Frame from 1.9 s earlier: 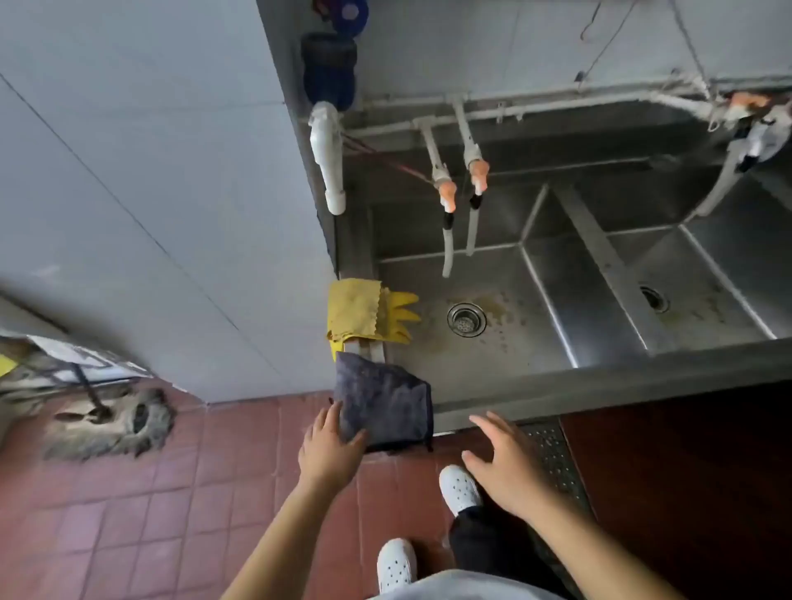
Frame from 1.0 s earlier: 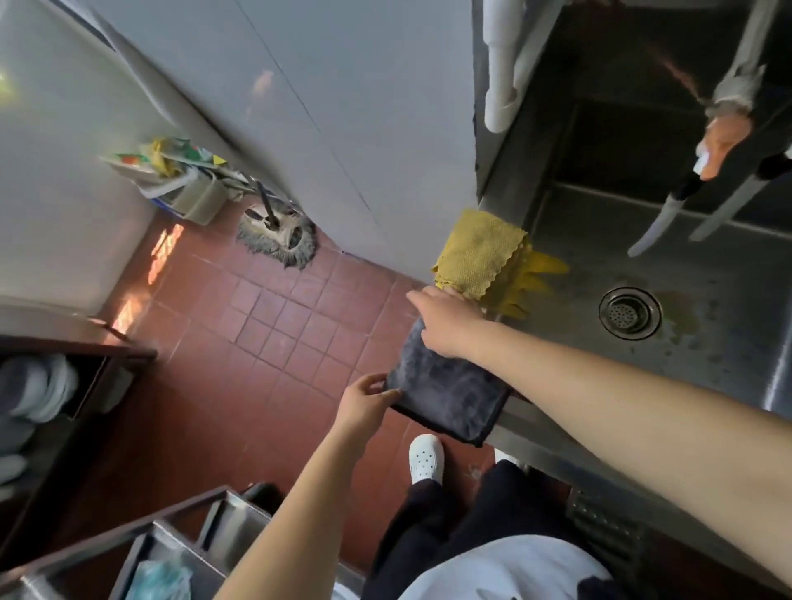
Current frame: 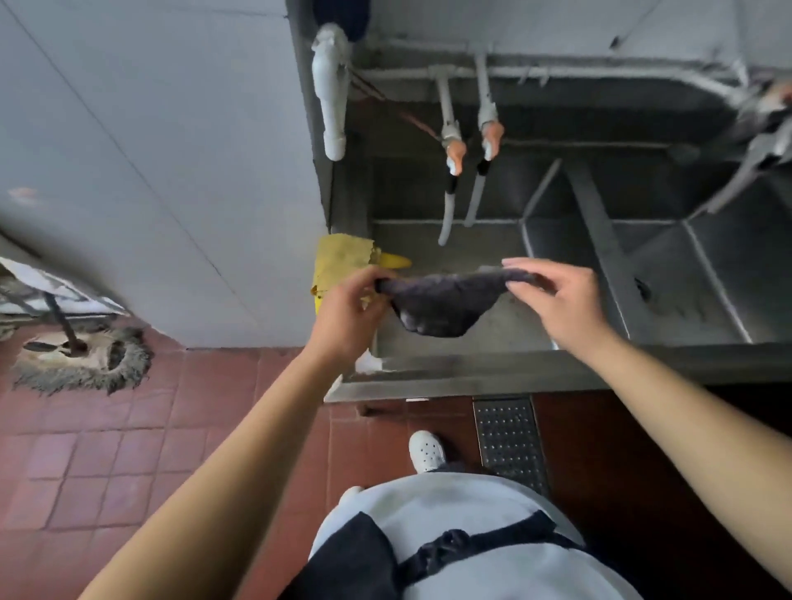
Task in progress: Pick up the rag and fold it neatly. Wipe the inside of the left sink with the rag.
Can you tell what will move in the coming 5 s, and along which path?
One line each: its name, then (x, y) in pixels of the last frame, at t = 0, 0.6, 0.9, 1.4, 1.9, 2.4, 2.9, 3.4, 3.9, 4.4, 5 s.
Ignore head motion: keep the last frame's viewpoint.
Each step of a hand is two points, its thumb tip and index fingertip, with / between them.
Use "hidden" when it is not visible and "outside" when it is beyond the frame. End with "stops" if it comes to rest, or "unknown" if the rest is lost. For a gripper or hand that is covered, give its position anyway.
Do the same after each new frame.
dark gray rag: (445, 301) (448, 385) (447, 373) (455, 380) (497, 342) (517, 296) (500, 290) (444, 232) (433, 242) (398, 238) (407, 332)
left hand: (382, 301)/(396, 290) (388, 404)/(405, 390) (405, 355)/(403, 333) (440, 408)/(445, 358) (460, 362)/(465, 353) (511, 294)/(516, 296) (480, 290)/(481, 294) (434, 314)/(431, 307) (448, 253)/(435, 238) (408, 249)/(398, 230) (422, 350)/(407, 323)
right hand: (507, 285)/(503, 268) (494, 412)/(490, 408) (487, 365)/(494, 367) (477, 413)/(464, 363) (510, 329)/(502, 318) (527, 261)/(534, 251) (498, 277)/(487, 288) (441, 268)/(433, 245) (484, 271)/(494, 253) stops

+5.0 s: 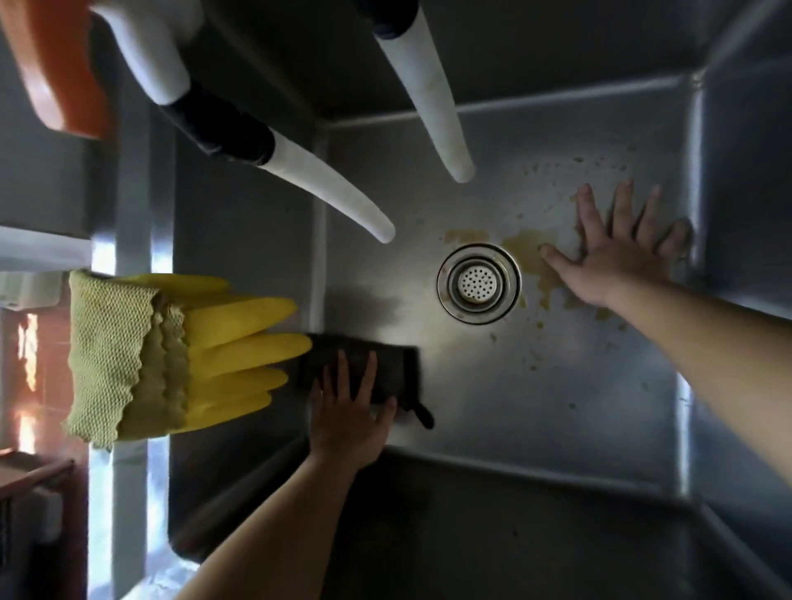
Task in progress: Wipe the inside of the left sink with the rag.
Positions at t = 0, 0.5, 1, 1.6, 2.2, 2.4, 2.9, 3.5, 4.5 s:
dark gray rag: (361, 374) (376, 226) (367, 366) (408, 381) (468, 222) (517, 278) (509, 210) (592, 293) (624, 250)
left hand: (392, 398)/(366, 353) (410, 226)/(388, 194) (392, 355)/(355, 334) (421, 341)/(382, 356) (518, 229)/(495, 186) (568, 290)/(555, 239) (561, 206)/(538, 162) (633, 319)/(632, 267) (672, 286)/(680, 231)
right hand: (542, 247)/(588, 188) (543, 250)/(587, 193) (545, 246)/(591, 190) (544, 246)/(588, 194) (553, 248)/(589, 189) (594, 253)/(606, 205) outside outside outside

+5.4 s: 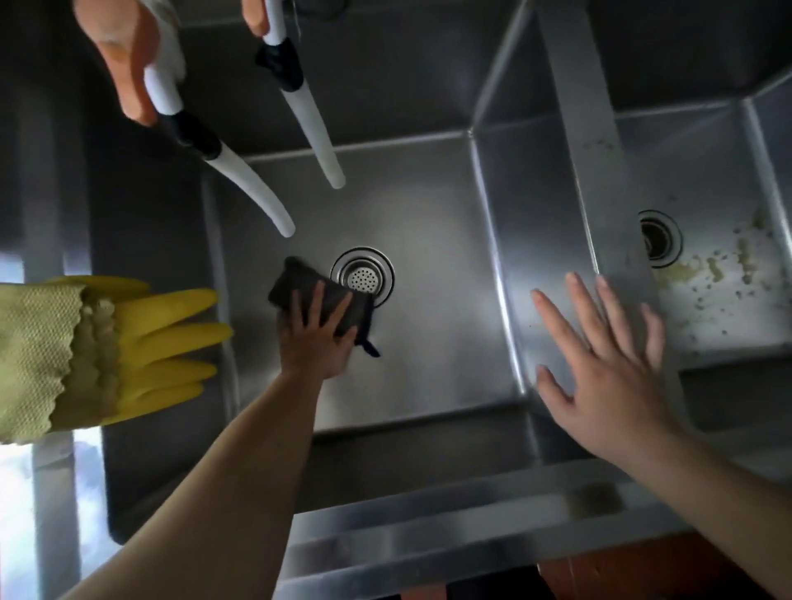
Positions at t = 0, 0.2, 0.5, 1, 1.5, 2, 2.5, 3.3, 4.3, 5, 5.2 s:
dark gray rag: (322, 303) (260, 337) (342, 346) (484, 341) (401, 367) (388, 399) (372, 383) (304, 370) (265, 406) (348, 395) (271, 407)
left hand: (348, 334)/(341, 300) (294, 353)/(275, 319) (373, 381)/(375, 341) (500, 396)/(518, 362) (371, 418)/(408, 402) (375, 384)/(374, 351) (189, 532)/(112, 581) (192, 540)/(128, 570) (191, 544)/(121, 570) stops
right hand: (545, 368)/(546, 294) (570, 347)/(585, 275) (570, 344)/(579, 273) (574, 340)/(581, 275) (576, 344)/(577, 280) (559, 365)/(550, 294) (398, 415)/(365, 375) (273, 417)/(252, 376) (274, 426)/(242, 434) (362, 408)/(322, 415) (277, 419)/(241, 422)

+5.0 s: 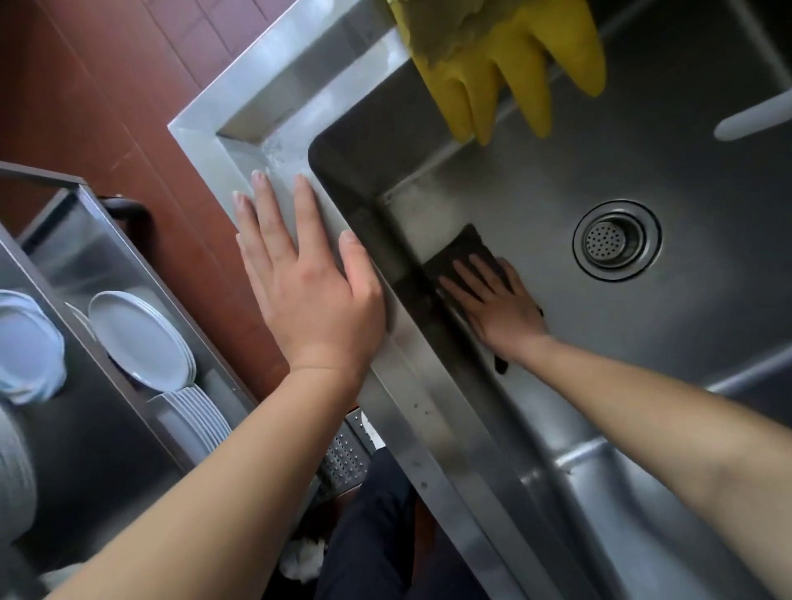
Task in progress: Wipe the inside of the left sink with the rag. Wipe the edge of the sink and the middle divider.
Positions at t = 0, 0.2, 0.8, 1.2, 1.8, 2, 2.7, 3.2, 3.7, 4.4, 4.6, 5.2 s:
dark gray rag: (476, 287) (430, 215) (552, 332) (454, 220) (473, 294) (507, 299) (284, 208) (350, 318) (515, 543) outside outside outside
left hand: (340, 232)/(292, 177) (340, 232)/(292, 175) (339, 232)/(290, 180) (340, 232)/(291, 177) (344, 238)/(296, 182) (347, 236)/(295, 179) (294, 295)/(332, 222) (366, 370)/(389, 302) (524, 594)/(550, 527) outside outside (573, 541)/(560, 493)
right hand: (468, 306)/(446, 271) (421, 227)/(403, 193) (521, 345)/(537, 309) (432, 238)/(404, 203) (474, 299)/(485, 275) (503, 291)/(517, 284) (411, 502)/(438, 452) outside/(542, 585) outside outside outside outside

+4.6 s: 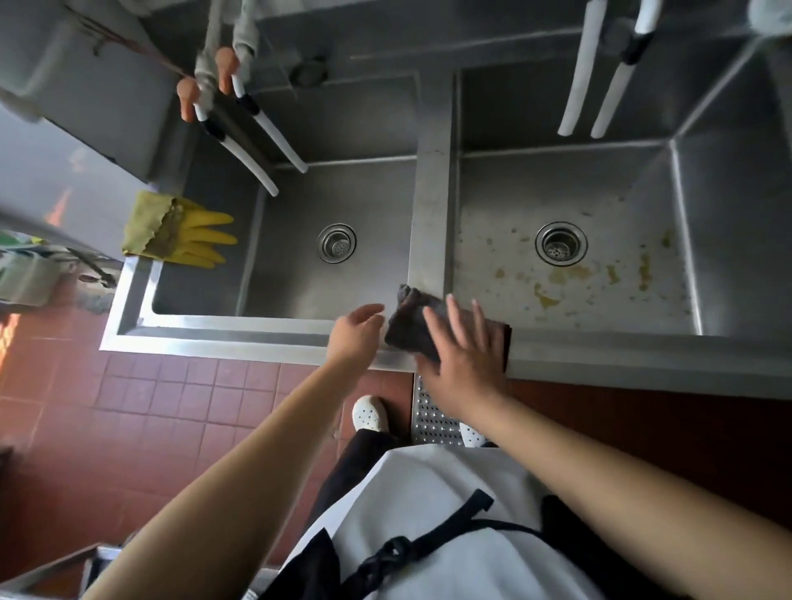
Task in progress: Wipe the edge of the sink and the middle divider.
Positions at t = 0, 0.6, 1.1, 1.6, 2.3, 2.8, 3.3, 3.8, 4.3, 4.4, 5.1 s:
dark gray rag: (443, 330) (432, 152) (423, 206) (423, 157) (418, 279) (422, 296) (524, 304) (558, 253) (475, 180) (474, 182) (483, 299)
left hand: (382, 319)/(387, 307) (348, 319)/(346, 317) (346, 320)/(347, 327) (346, 318)/(347, 327) (344, 317)/(347, 336) (346, 320)/(354, 332) (405, 249)/(402, 226) (467, 211)/(443, 179) (458, 216)/(442, 180) stops
right hand: (418, 352)/(432, 306) (403, 174)/(407, 142) (406, 234)/(401, 204) (415, 181)/(411, 150) (402, 309)/(397, 280) (442, 284)/(445, 276) (529, 294)/(531, 280) (562, 247)/(565, 232) (472, 201)/(478, 176) (466, 189)/(469, 169) (490, 312)/(468, 310)

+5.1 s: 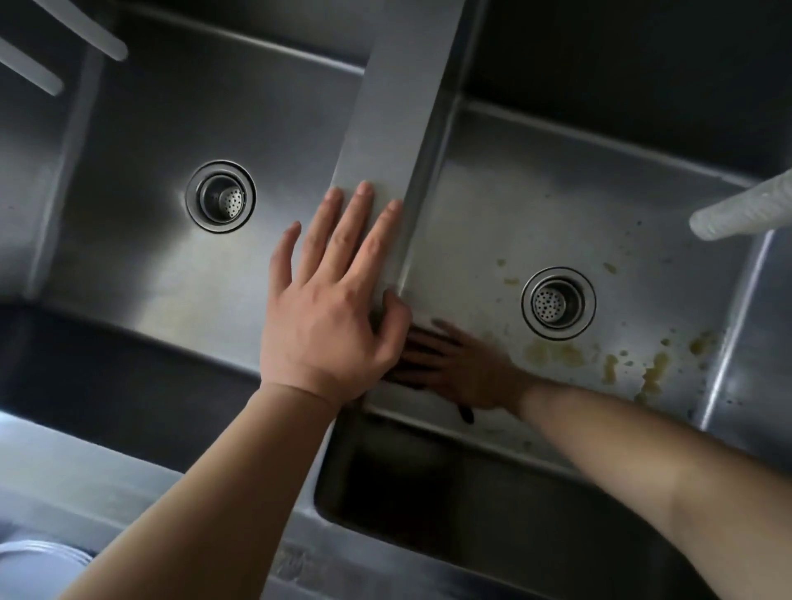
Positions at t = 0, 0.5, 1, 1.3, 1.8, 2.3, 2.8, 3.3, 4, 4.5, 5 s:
dark gray rag: (423, 359) (427, 293) (554, 409) (490, 374) (584, 244) (475, 246) (592, 190) (631, 219) (723, 217) (715, 304) (648, 456)
left hand: (388, 295)/(383, 201) (388, 297)/(386, 201) (387, 294)/(386, 204) (444, 340)/(511, 275) (439, 374)/(453, 322) (495, 280)/(474, 239) (612, 251)/(600, 221) (633, 260)/(633, 216) (748, 247)/(749, 198) (712, 340)/(742, 302) (625, 486)/(664, 489)
right hand: (427, 382)/(397, 369) (399, 334)/(409, 292) (562, 456)/(548, 412) (484, 415)/(474, 374) (544, 256)/(569, 223) (617, 289)/(642, 245) outside outside outside outside outside

